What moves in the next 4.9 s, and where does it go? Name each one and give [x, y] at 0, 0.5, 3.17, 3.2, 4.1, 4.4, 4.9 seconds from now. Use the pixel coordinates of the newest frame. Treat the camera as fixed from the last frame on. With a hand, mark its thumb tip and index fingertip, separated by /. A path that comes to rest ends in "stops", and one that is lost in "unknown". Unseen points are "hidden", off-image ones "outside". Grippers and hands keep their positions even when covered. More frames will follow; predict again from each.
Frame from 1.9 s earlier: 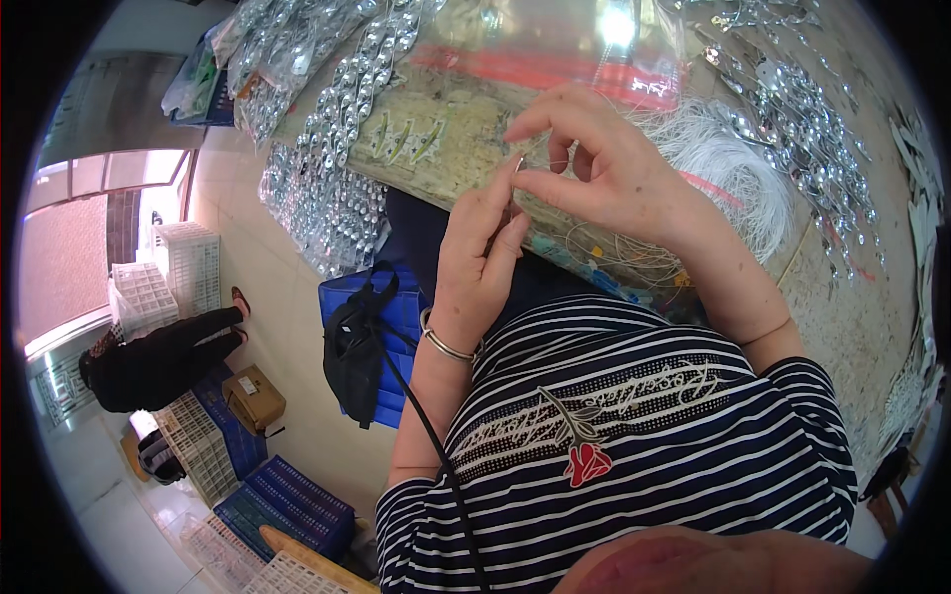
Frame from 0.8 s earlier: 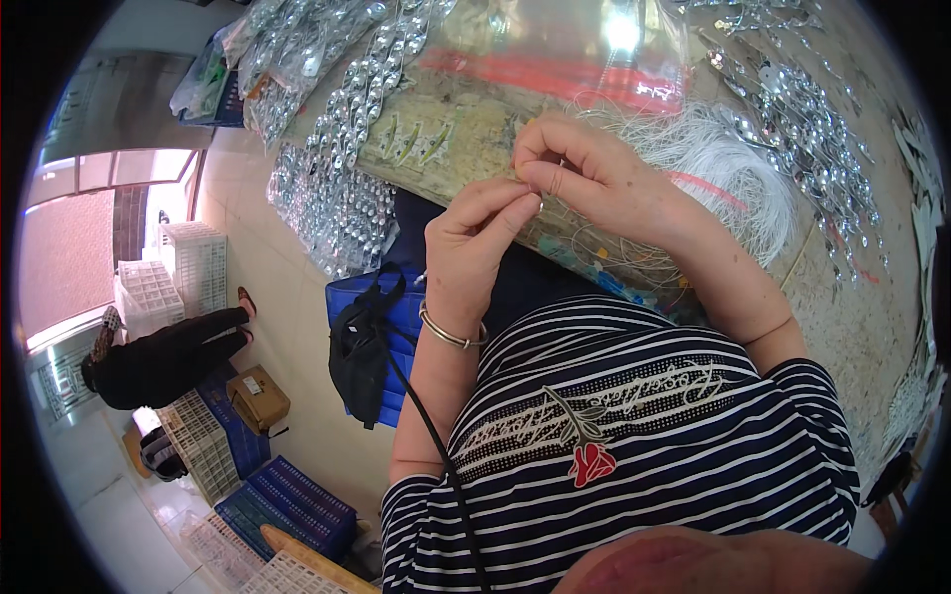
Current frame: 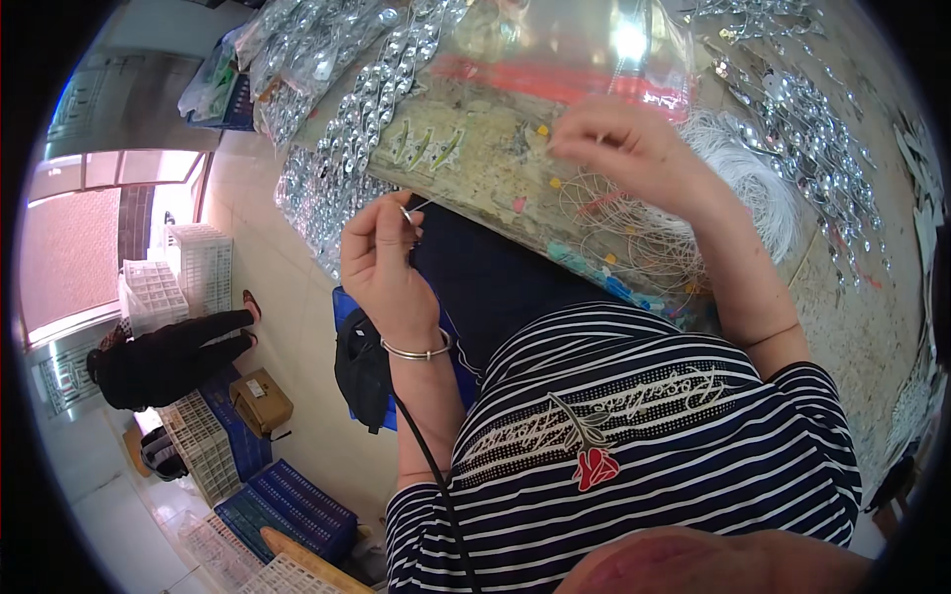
twisted silver metal strip: [409, 218] hidden [439, 302] [438, 301] [432, 309] [432, 312] [430, 320]
thin white string: [483, 178] [536, 145] [568, 161] [569, 161] [542, 196] [550, 191] [542, 182]
left hand: [389, 208]/[393, 201] [477, 196]/[480, 186] [546, 208]/[550, 201] [545, 208]/[549, 200] [537, 211]/[539, 199] [523, 194]/[538, 176] [531, 195]/[536, 181]
right hand: [565, 161]/[560, 158] [598, 110]/[578, 108] [581, 116]/[556, 125] [580, 119]/[556, 128] [550, 183]/[546, 182] [554, 166]/[546, 168] [549, 170]/[541, 172]

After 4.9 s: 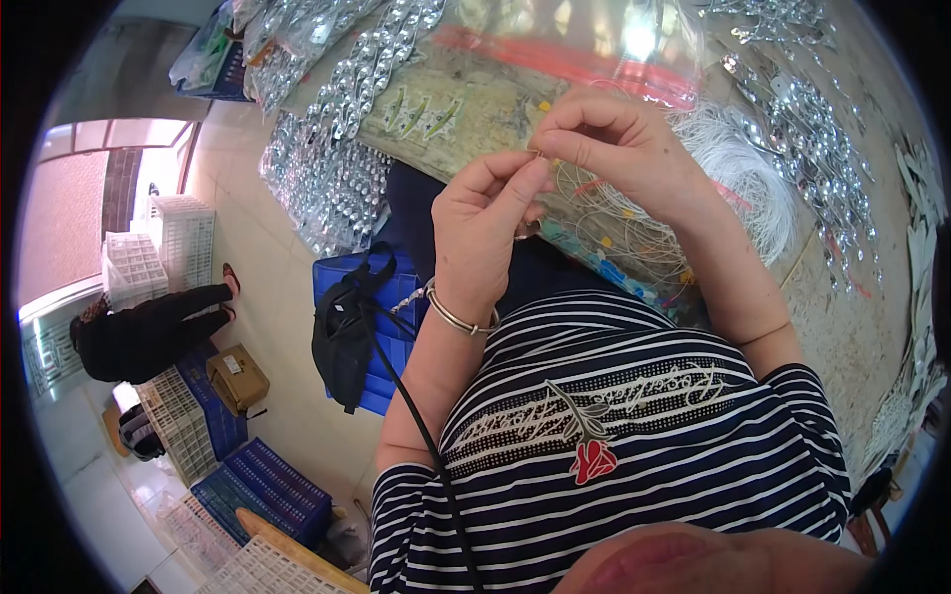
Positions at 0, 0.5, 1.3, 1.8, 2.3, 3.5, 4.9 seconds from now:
thin white string: [542, 156] [525, 148] [539, 155] [541, 146] [546, 150] [511, 158] [521, 156]
left hand: [531, 169]/[536, 155] [513, 174]/[515, 165] [521, 176]/[521, 165] [502, 182]/[502, 170] [527, 178]/[529, 160] [502, 167]/[510, 160] [515, 181]/[515, 171]
right hand: [552, 144]/[543, 145] [557, 124]/[542, 133] [559, 140]/[564, 137] [570, 123]/[574, 141] [565, 127]/[571, 141] [530, 190]/[534, 178] [548, 167]/[542, 158]

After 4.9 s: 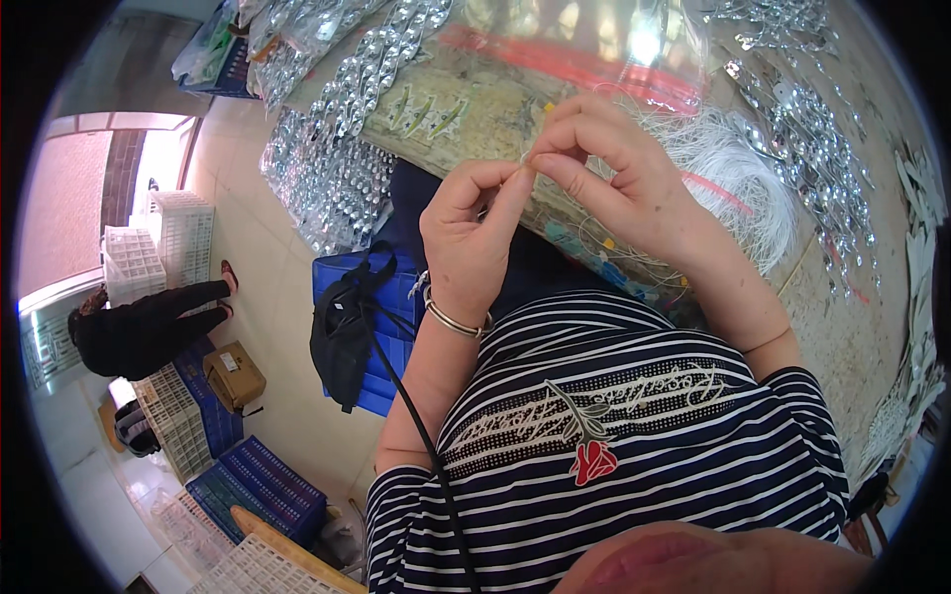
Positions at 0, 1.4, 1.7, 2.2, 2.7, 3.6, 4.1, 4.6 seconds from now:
thin white string: [528, 156] [525, 164] [534, 167] [538, 162] [539, 155] [547, 158] [557, 165] [509, 183]
left hand: [521, 181]/[521, 171] [518, 180]/[521, 171] [525, 183]/[526, 173] [533, 177]/[532, 165] [529, 169]/[534, 160] [522, 178]/[525, 166] [528, 189]/[527, 180] [491, 192]/[488, 188]
right hand: [554, 167]/[548, 158] [542, 173]/[537, 165] [543, 159]/[541, 158] [545, 150]/[542, 156] [549, 145]/[546, 153] [556, 124]/[549, 143] [576, 102]/[580, 123] [531, 188]/[536, 189]

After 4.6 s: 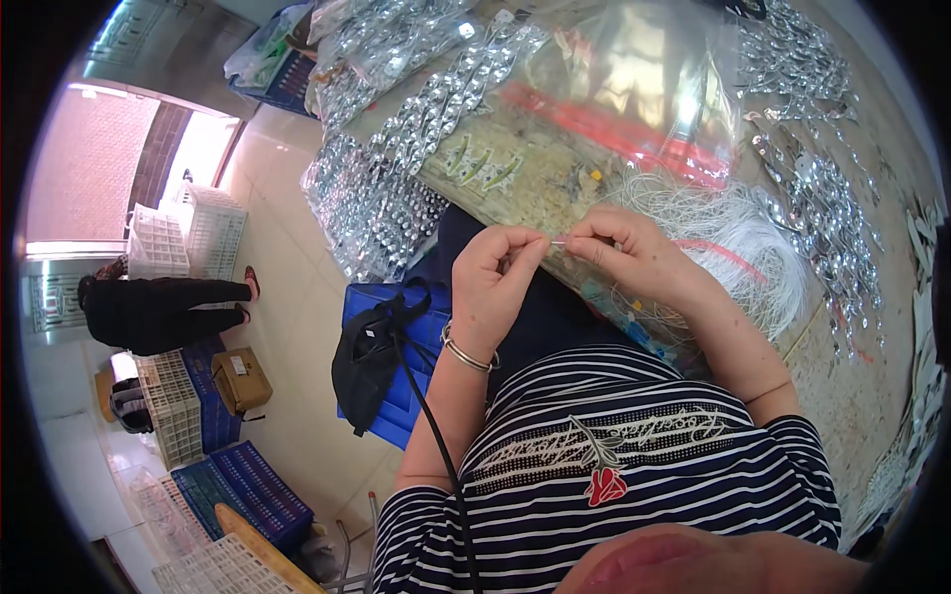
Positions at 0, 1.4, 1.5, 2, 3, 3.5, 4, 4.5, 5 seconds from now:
twisted silver metal strip: hidden [471, 162] [461, 145] [472, 91] [525, 97] stops
twisted silver metal strip: hidden hidden hidden hidden hidden [815, 126] [650, 270] [607, 260] [534, 210]
left hand: [540, 248]/[537, 244] [454, 226]/[455, 221] [450, 220]/[449, 212] [423, 142]/[418, 115] [526, 236]/[524, 210] [537, 260]/[541, 240] [616, 285]/[600, 227] [591, 275]/[601, 245] [530, 230]/[539, 208]
right hand: [577, 250]/[580, 250] [746, 141]/[723, 133] [743, 141]/[721, 135] [753, 109]/[752, 104] [737, 102]/[744, 117] [818, 111]/[810, 116] [719, 252]/[710, 248] [614, 231]/[612, 241] [608, 201]/[611, 189]

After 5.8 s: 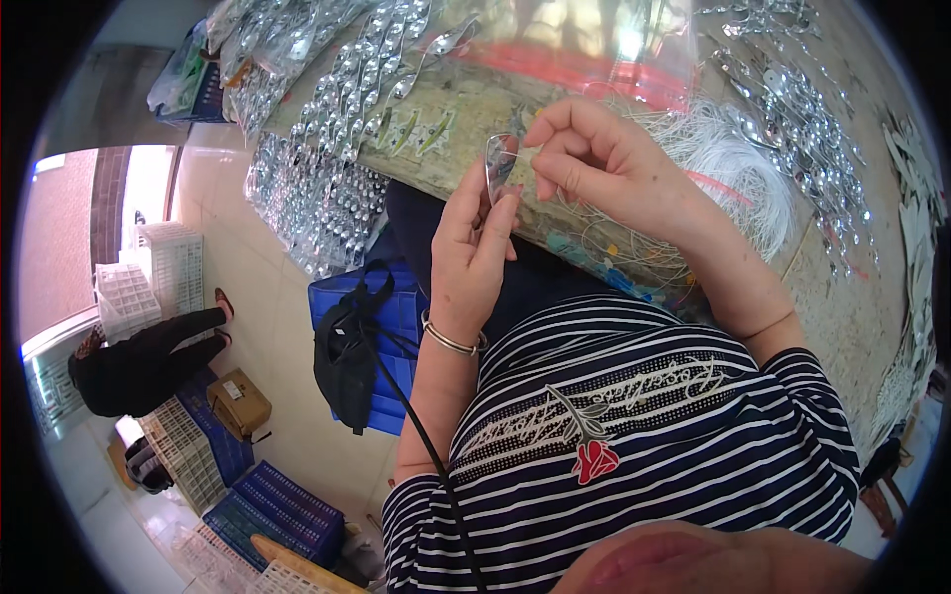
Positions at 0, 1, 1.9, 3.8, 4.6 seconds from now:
twisted silver metal strip: [495, 178] [506, 215] [537, 201] [427, 272] [424, 282]
thin white string: [514, 153] [518, 168] [546, 181] [558, 170] [547, 178]
left hand: [508, 204]/[489, 152] [531, 219]/[509, 161] [532, 234]/[538, 185] [548, 191]/[554, 183] [540, 194]/[546, 183]
right hand: [545, 163]/[532, 148] [549, 169]/[548, 148] [555, 164]/[555, 163] [576, 159]/[567, 153] [559, 166]/[555, 162]

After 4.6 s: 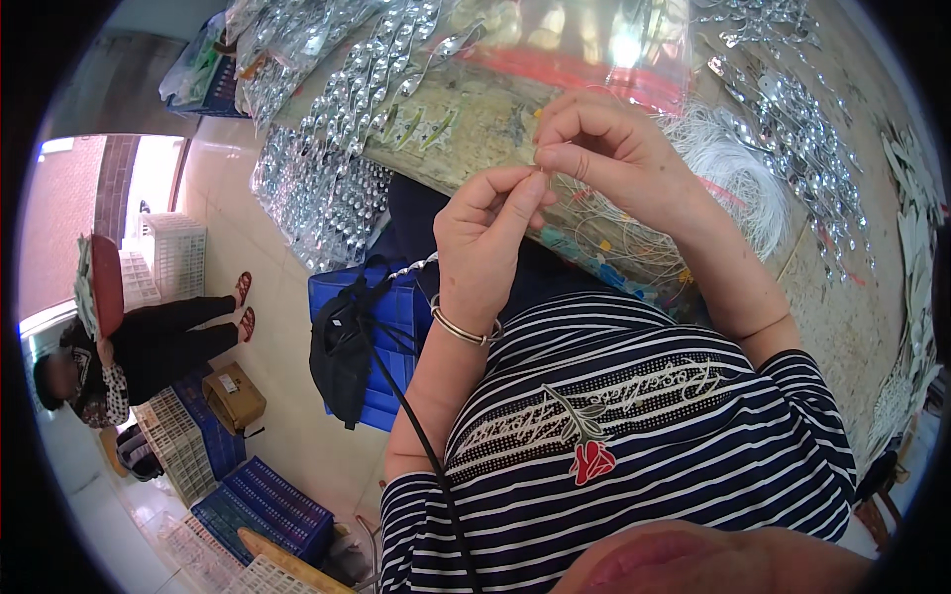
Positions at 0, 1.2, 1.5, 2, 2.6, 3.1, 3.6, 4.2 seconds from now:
thin white string: [541, 169] [549, 177] [545, 186] [545, 194] [547, 177] [537, 167] [533, 176] [531, 177]
left hand: [534, 184]/[540, 175] [545, 200]/[549, 191] [546, 204]/[549, 197] [542, 207]/[548, 197] [536, 193]/[545, 184] [524, 190]/[526, 177] stops
right hand: [552, 158]/[549, 154] [554, 159]/[548, 158] [552, 175]/[549, 172] [548, 182]/[548, 177] unknown

